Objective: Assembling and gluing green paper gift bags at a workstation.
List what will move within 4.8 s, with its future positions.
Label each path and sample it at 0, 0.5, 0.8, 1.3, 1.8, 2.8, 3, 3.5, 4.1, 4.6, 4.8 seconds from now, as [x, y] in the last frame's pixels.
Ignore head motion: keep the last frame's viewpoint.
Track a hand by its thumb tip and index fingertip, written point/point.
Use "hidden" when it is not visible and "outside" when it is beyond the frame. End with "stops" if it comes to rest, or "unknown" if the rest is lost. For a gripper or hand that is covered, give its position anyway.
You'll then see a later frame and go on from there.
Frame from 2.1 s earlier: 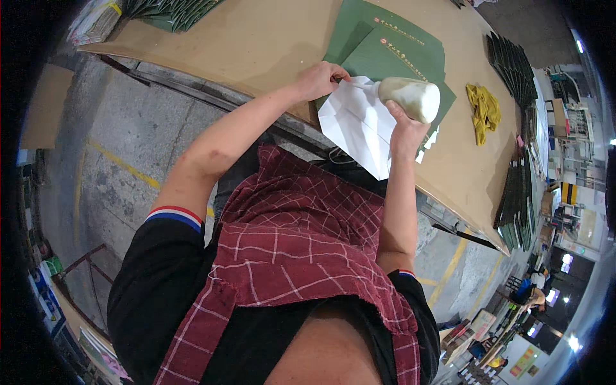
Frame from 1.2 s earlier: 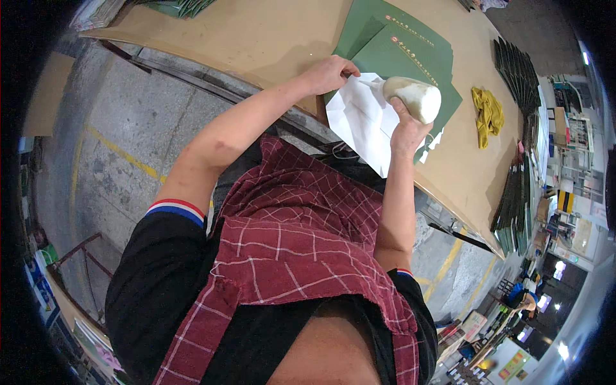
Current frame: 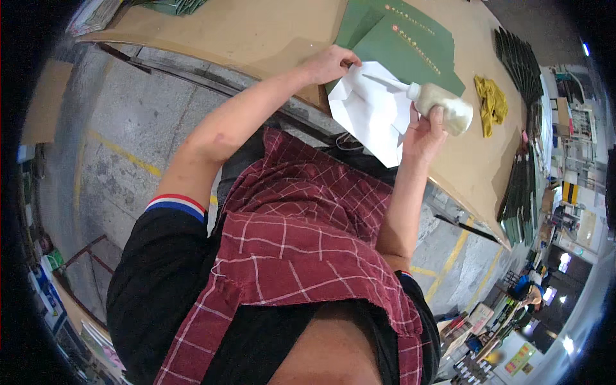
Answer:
white plastic glue bottle: [439, 107] [397, 92] [393, 94] [398, 111] [404, 124] [430, 163] [432, 169] [449, 183] [436, 178] [459, 181] [461, 172]
green paper gift bag: [399, 69] [403, 68] [401, 66] [403, 75] [400, 74] [390, 84] stops
left hand: [343, 70]/[356, 63] [344, 72]/[361, 65] [342, 72]/[358, 64] [341, 70]/[357, 63] [342, 68]/[357, 60] [335, 64]/[350, 56] stops
right hand: [431, 106]/[442, 97] [380, 93]/[394, 83] [374, 98]/[389, 86] [378, 115]/[396, 103] [387, 127]/[403, 116] [417, 163]/[431, 154] [420, 167]/[434, 159] [443, 181]/[455, 176] [431, 175]/[443, 170] [457, 180]/[463, 175] [458, 168]/[466, 165]

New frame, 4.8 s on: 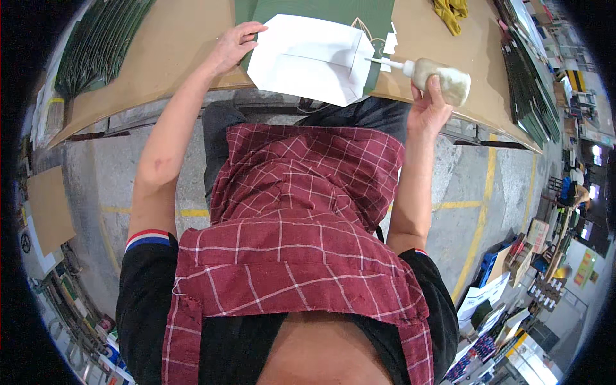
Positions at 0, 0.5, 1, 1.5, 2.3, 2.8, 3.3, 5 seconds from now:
white plastic glue bottle: [439, 81] [428, 65] [471, 80] [473, 89] stops
green paper gift bag: [321, 27] [321, 25] [318, 26] [320, 28] [316, 42] [315, 35] [317, 40] [325, 21]
left hand: [256, 43]/[266, 27] [255, 44]/[266, 29] [253, 45]/[264, 30] [252, 49]/[261, 30] [261, 95]/[267, 62] [259, 95]/[265, 58] [252, 90]/[265, 59] [299, 20]/[292, 2]
right hand: [434, 78]/[444, 73] [419, 62]/[435, 57] [476, 78]/[471, 72] [418, 58]/[430, 42] [377, 96]/[364, 73] [365, 105]/[359, 77] [368, 108]/[362, 81] [359, 73]/[389, 57]

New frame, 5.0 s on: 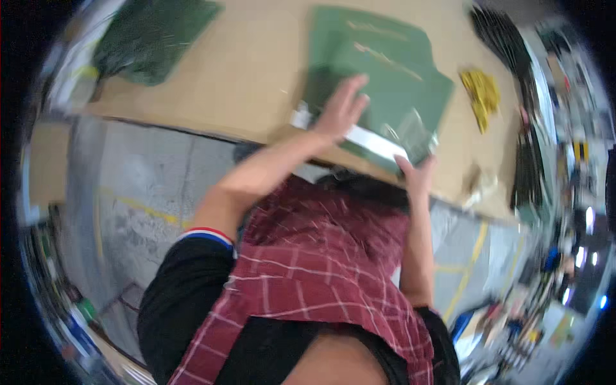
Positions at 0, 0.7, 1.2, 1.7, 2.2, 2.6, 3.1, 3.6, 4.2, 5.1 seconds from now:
green paper gift bag: [387, 106] [301, 57] hidden hidden hidden hidden hidden hidden hidden hidden
green paper gift bag: [371, 31] [371, 31] [371, 31] [349, 58] [381, 94] [424, 139] [422, 155] [380, 144] [391, 145] [384, 131]
left hand: [370, 102]/[367, 80] [195, 36]/[204, 14] [202, 38]/[203, 25] [347, 154]/[347, 121] [331, 167]/[334, 135] [346, 167]/[371, 143] [348, 165]/[372, 148] [322, 159]/[324, 135] [342, 148]/[334, 139] [369, 135]/[382, 112]
right hand: [399, 158]/[426, 148] [320, 100]/[341, 84] [197, 60]/[199, 60] [351, 24]/[358, 26] [359, 30]/[372, 30] [416, 31]/[426, 39] [410, 52]/[421, 56] [328, 97]/[346, 94] [350, 84]/[358, 86] [364, 56]/[368, 44]

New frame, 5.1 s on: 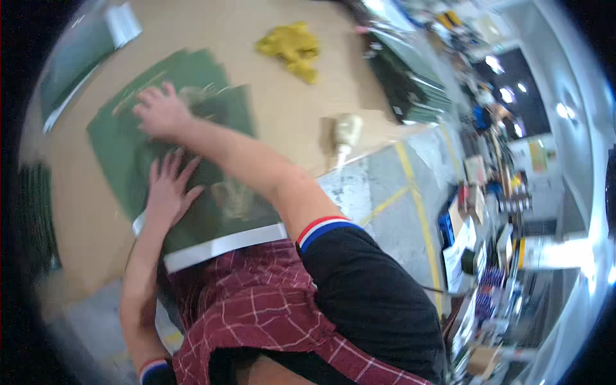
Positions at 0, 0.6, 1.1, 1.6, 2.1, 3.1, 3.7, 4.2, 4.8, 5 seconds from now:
green paper gift bag: [202, 178] [186, 180] [174, 182] [179, 180] [180, 186] [172, 174] [173, 158] [180, 160] [176, 152] [200, 145]
right hand: [148, 120]/[146, 105] [183, 107]/[195, 98] [184, 108]/[194, 99] [243, 232]/[238, 204] [253, 206]/[233, 198] [227, 190]/[235, 171] [207, 179]/[199, 160] [211, 179]/[205, 156] [205, 196]/[197, 187] [186, 204]/[176, 193]

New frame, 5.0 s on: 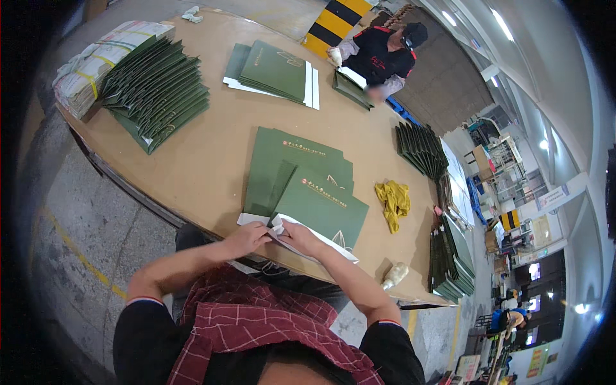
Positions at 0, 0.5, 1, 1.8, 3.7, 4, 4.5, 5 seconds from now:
green paper gift bag: [319, 216] [317, 215] [316, 214] [317, 222] [304, 225] [265, 203] [261, 190] [267, 181]
left hand: [268, 241]/[267, 234] [259, 251]/[262, 241] [254, 246]/[262, 241] [295, 241]/[293, 218] [244, 210]/[259, 198] [215, 207]/[225, 190] [293, 244]/[291, 233] [283, 226]/[283, 222]
right hand: [279, 237]/[277, 226] [275, 244]/[277, 230] [271, 244]/[274, 236] [269, 258]/[265, 242] [321, 282]/[329, 271] [301, 250]/[300, 239] [299, 239]/[300, 232] [287, 228]/[290, 223]

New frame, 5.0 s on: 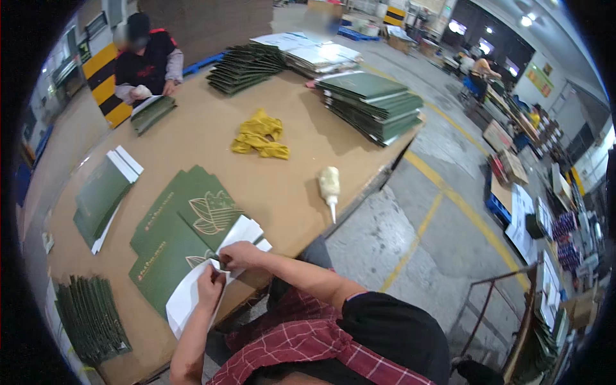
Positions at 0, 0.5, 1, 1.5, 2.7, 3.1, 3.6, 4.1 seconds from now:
green paper gift bag: [178, 268] [180, 269] [187, 273] [186, 270] [181, 273] [183, 270] [190, 275] [196, 280]
left hand: [222, 274]/[219, 272] [227, 274]/[224, 267] [238, 269]/[231, 265] [239, 268]/[230, 263] [217, 275]/[215, 266] [234, 270]/[231, 266] [248, 286]/[244, 278] [254, 273]/[242, 261]
right hand: [229, 269]/[227, 262] [235, 267]/[231, 261] [243, 260]/[238, 254] [243, 258]/[237, 253] [226, 268]/[219, 259] [229, 253]/[223, 243] [231, 257]/[225, 246] [226, 260]/[218, 245]

